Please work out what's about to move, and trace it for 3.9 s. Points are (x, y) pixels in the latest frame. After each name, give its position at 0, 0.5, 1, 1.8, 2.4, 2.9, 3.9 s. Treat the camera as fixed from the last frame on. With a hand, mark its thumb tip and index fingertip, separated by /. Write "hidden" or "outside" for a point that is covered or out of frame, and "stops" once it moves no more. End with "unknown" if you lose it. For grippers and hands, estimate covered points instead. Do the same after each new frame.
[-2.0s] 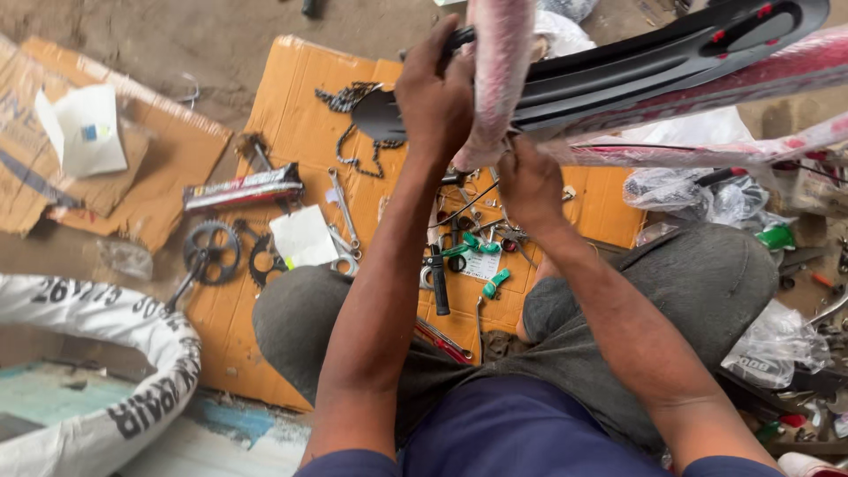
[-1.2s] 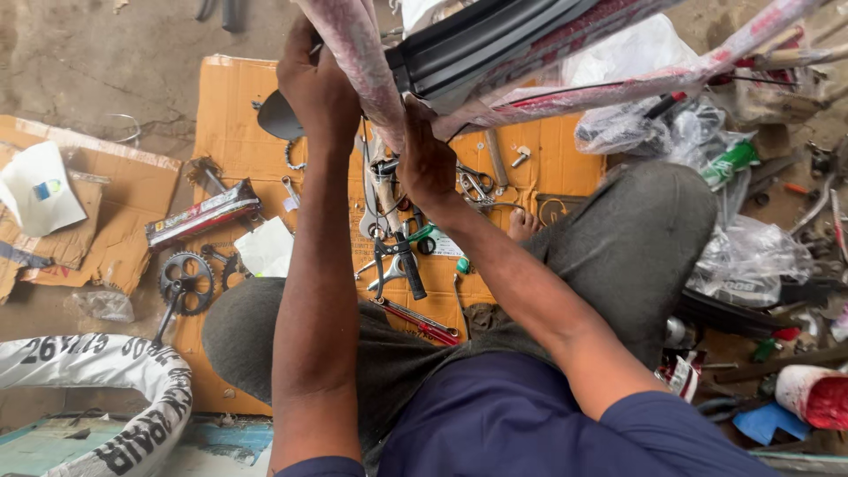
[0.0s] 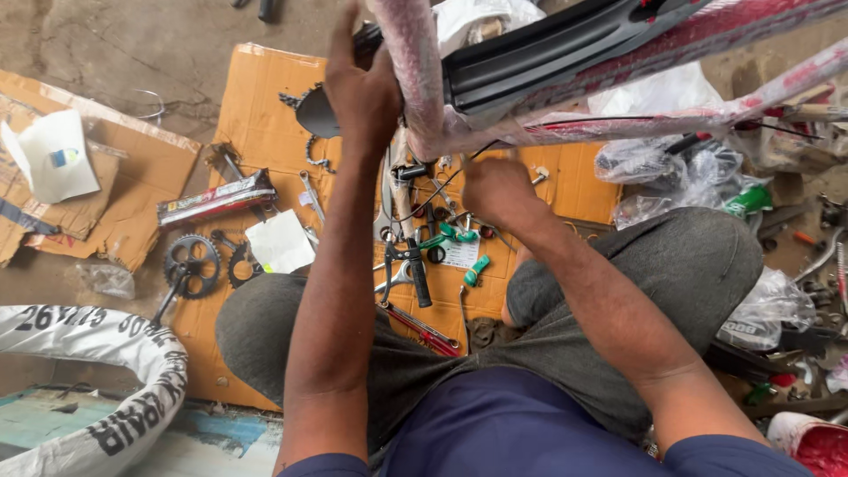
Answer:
red bicycle frame in protective wrapping: (596, 77) (649, 61) (643, 64) (651, 61) (660, 47) (668, 45) (666, 41)
black plastic mudguard: (530, 61) (555, 52) (537, 57) (550, 49) (527, 44) (573, 19) (586, 26)
left hand: (380, 44)/(361, 7) (341, 37)/(350, 43) (392, 107)/(381, 83) (397, 97)/(388, 70) (351, 20)/(358, 25) (408, 53)/(407, 57) (418, 58)/(414, 62)
right hand: (471, 187)/(470, 174) (489, 110)/(481, 108) (468, 105)/(474, 104) (479, 102)/(482, 102) (559, 92)/(565, 73) (474, 113)/(449, 85) (443, 104)/(443, 86)

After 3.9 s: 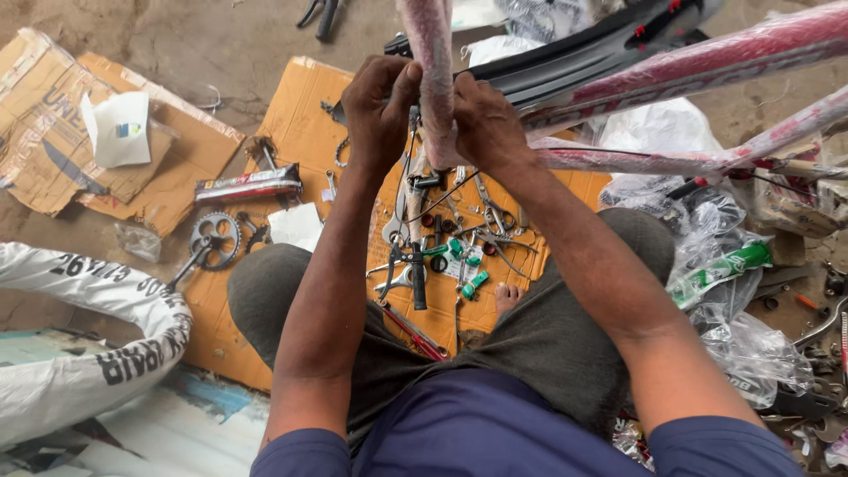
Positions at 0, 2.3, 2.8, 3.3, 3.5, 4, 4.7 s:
red bicycle frame in protective wrapping: (636, 87) (448, 122) (426, 120) (443, 103) (441, 104) (410, 94) (408, 116)
right hand: (446, 118)/(447, 102) (468, 100)/(482, 85) (476, 109)/(486, 95) (506, 173)/(508, 154) (522, 177)/(520, 155) (568, 178)/(566, 159) (492, 139)/(498, 147)

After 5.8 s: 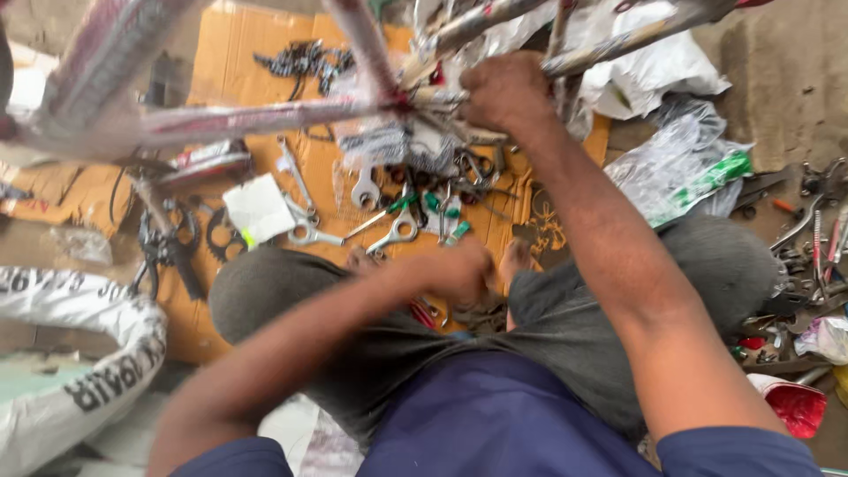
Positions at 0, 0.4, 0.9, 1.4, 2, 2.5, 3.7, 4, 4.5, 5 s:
red bicycle frame in protective wrapping: (378, 80) (384, 88) (374, 83) (372, 73) (379, 68) (375, 73) (349, 36) (350, 33) (368, 30) (373, 24)
scrap of brown paper and plastic wrapping: hidden hidden (422, 80) (422, 80) (422, 80) (422, 80) (427, 57) (429, 63) (434, 58) (448, 46)
left hand: (481, 296)/(489, 277) (424, 150)/(419, 130) (426, 135)/(418, 112) (422, 119)/(416, 116) (423, 118)/(423, 105) (437, 132)/(433, 141) (423, 101)/(419, 98) (416, 92)/(415, 51) (431, 87)/(421, 37) (454, 72)/(423, 39)
right hand: (467, 116)/(484, 108) (456, 128)/(452, 132) (452, 84)/(431, 91) (423, 202)/(424, 199) (477, 105)/(477, 101) (480, 109)/(478, 108) (437, 89)/(434, 87) (421, 79)/(432, 84) (437, 51)/(431, 53) (458, 33)/(436, 12)

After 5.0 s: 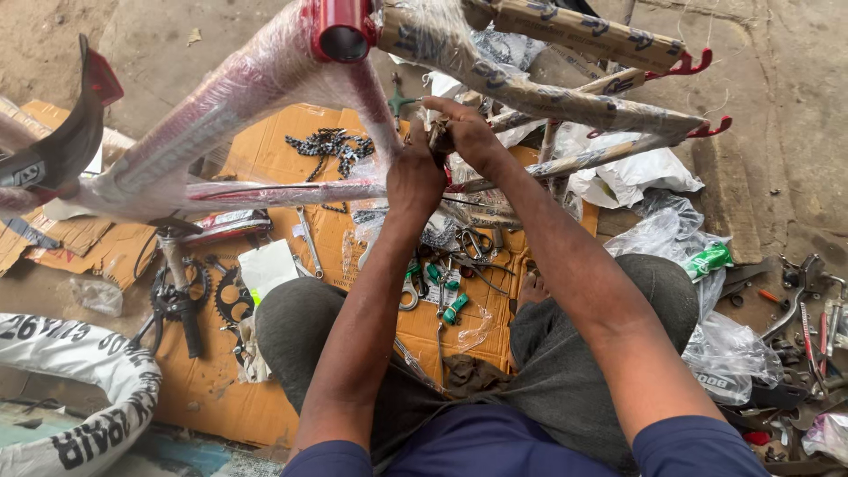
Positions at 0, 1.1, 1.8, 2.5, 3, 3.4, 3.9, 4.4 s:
red bicycle frame in protective wrapping: (374, 113) (385, 140) (348, 141) (305, 223) (354, 151) (339, 105) (382, 171) (341, 109)
scrap of brown paper and plastic wrapping: (435, 130) (433, 189) hidden hidden hidden hidden hidden hidden
left hand: (440, 150)/(415, 125) (429, 196)/(427, 196) (438, 204)/(431, 193) (438, 271)/(441, 242) (446, 199)/(445, 182) (454, 109)/(462, 86) (442, 117)/(433, 99) (474, 126)/(456, 123)
right hand: (443, 120)/(425, 104) (430, 190)/(428, 168) (470, 183)/(472, 169) (459, 152)/(461, 148) (478, 191)/(475, 192) (453, 229)/(461, 220) (455, 162)/(458, 148) (462, 142)/(475, 103)

